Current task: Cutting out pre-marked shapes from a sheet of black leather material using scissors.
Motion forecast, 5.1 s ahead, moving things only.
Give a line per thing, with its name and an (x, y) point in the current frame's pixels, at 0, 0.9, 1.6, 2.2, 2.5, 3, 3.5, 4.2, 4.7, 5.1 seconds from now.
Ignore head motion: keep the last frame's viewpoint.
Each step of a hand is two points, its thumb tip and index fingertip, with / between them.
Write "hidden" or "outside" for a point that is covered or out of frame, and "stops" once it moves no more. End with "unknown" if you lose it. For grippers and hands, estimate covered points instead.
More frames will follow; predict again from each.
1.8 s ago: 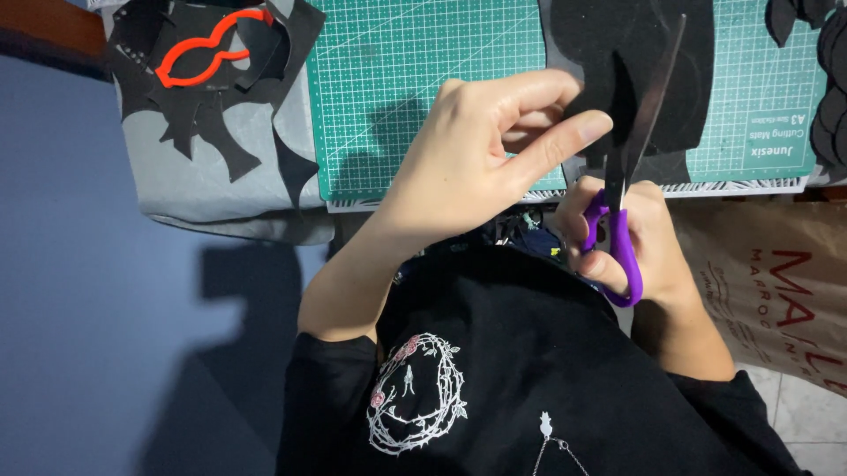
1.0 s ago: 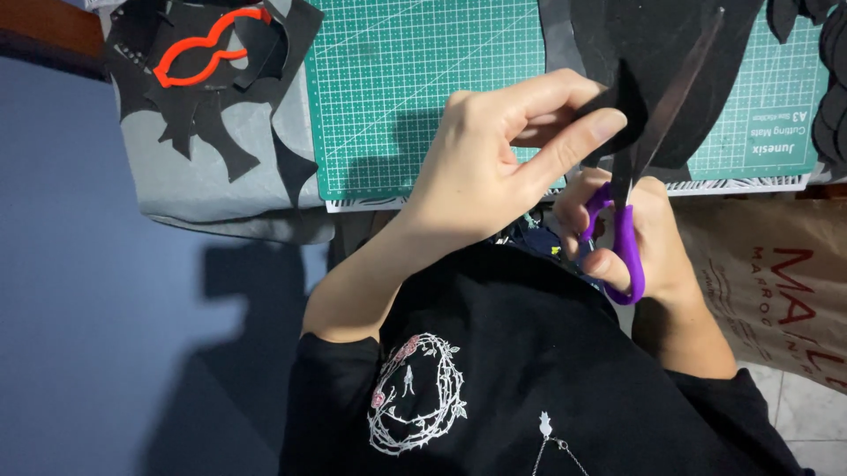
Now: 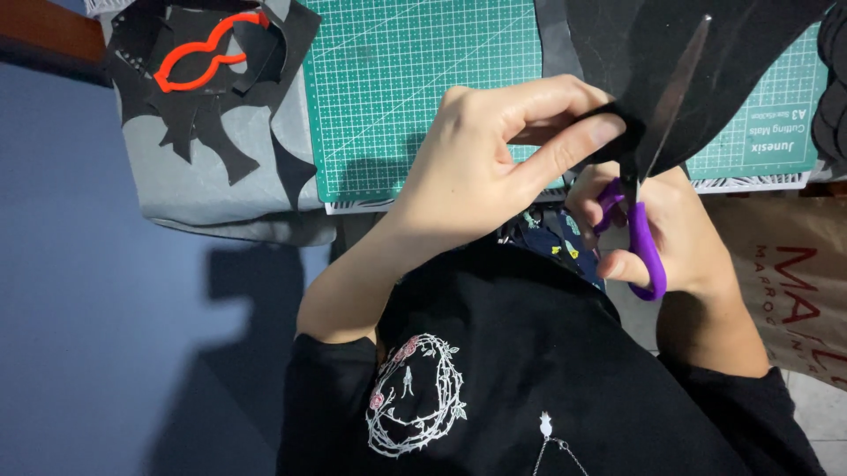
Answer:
purple-handled scissors: (635, 180) (647, 178) (654, 184) (644, 180) (613, 203) (605, 208) (607, 208) (606, 198) (611, 172) (612, 231)
black leather piece: (682, 82) (684, 88) (689, 94) (659, 84) (656, 85) (646, 84) (645, 85) (660, 98) (664, 107) (646, 111)
left hand: (608, 136)/(617, 125) (604, 142)/(606, 129) (600, 145)/(606, 131) (603, 124)/(608, 112) (608, 127)/(605, 120) (607, 135)/(601, 128) (607, 133)/(601, 127) (621, 120)/(603, 124) (619, 135)/(602, 122) (610, 132)/(600, 131)
right hand: (591, 274)/(593, 229) (621, 283)/(623, 235) (629, 279)/(652, 244) (614, 274)/(633, 242) (567, 260)/(576, 237) (557, 249)/(566, 227) (555, 249)/(572, 235) (560, 259)/(564, 219) (566, 258)/(543, 202) (571, 275)/(579, 235)

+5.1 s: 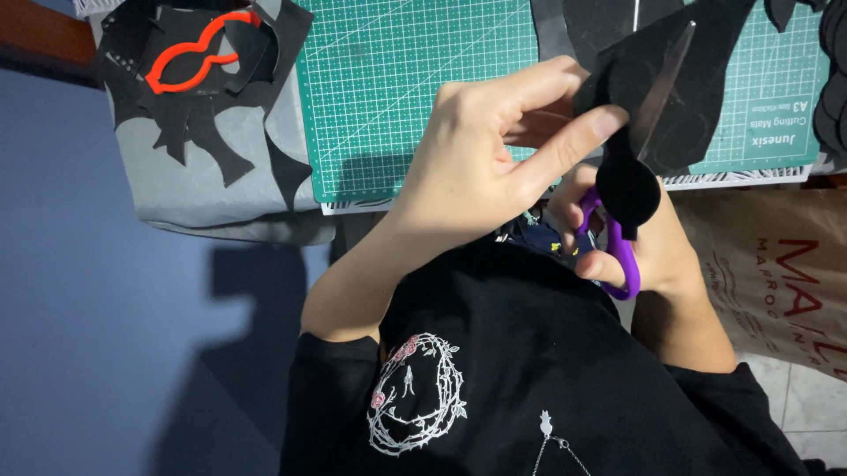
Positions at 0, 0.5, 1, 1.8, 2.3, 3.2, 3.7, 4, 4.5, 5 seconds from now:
purple-handled scissors: (613, 227) (611, 172) (612, 170) (609, 201) (620, 232) (628, 179) (627, 175) (629, 177) (624, 171) (633, 175)
black leather piece: (648, 106) (661, 106) (658, 104) (650, 93) (645, 97) (628, 94) (620, 102) (617, 101) (620, 112) (624, 120)
left hand: (611, 127)/(601, 126) (617, 140)/(603, 130) (616, 142)/(598, 121) (606, 124)/(581, 139) (611, 137)/(600, 137) (596, 127)/(577, 137) (595, 132)/(562, 143) (592, 133)/(559, 144) (611, 112)/(615, 109) (612, 116)/(608, 123)
right hand: (571, 273)/(579, 232) (570, 262)/(546, 204) (571, 255)/(549, 198) (567, 255)/(567, 230) (581, 257)/(580, 235) (594, 265)/(582, 242) (592, 260)/(596, 244) (586, 268)/(599, 250) (585, 262)/(587, 234) (590, 263)/(597, 240)

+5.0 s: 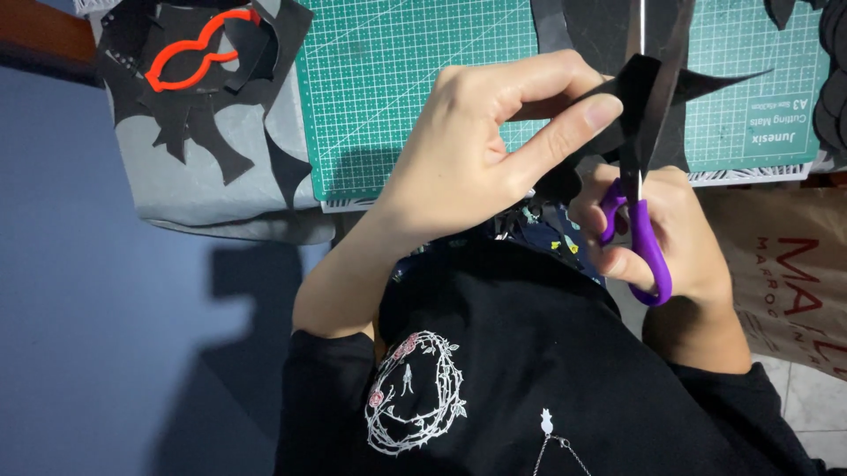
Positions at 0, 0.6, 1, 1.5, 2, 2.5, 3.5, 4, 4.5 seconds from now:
purple-handled scissors: (633, 175) (641, 172) (642, 174) (643, 173) (634, 176) (613, 192) (607, 156) (593, 155) (595, 135)
black leather piece: (622, 119) (628, 127) (626, 129) (621, 134) (611, 142) (615, 159) (583, 122) (505, 124) (508, 109)
left hand: (609, 115)/(606, 123) (606, 129)/(608, 123) (602, 129)/(583, 128) (600, 129)/(575, 134) (611, 115)/(606, 128) (616, 130)/(613, 145) (585, 98)/(577, 98) (528, 91)/(520, 92) (535, 69)/(522, 73)
right hand: (590, 263)/(597, 241) (610, 279)/(611, 238) (599, 274)/(623, 238) (603, 275)/(632, 242) (601, 274)/(611, 251) (571, 253)/(557, 225) (566, 245)/(573, 224) (574, 248)/(604, 227) (578, 223)/(608, 212)

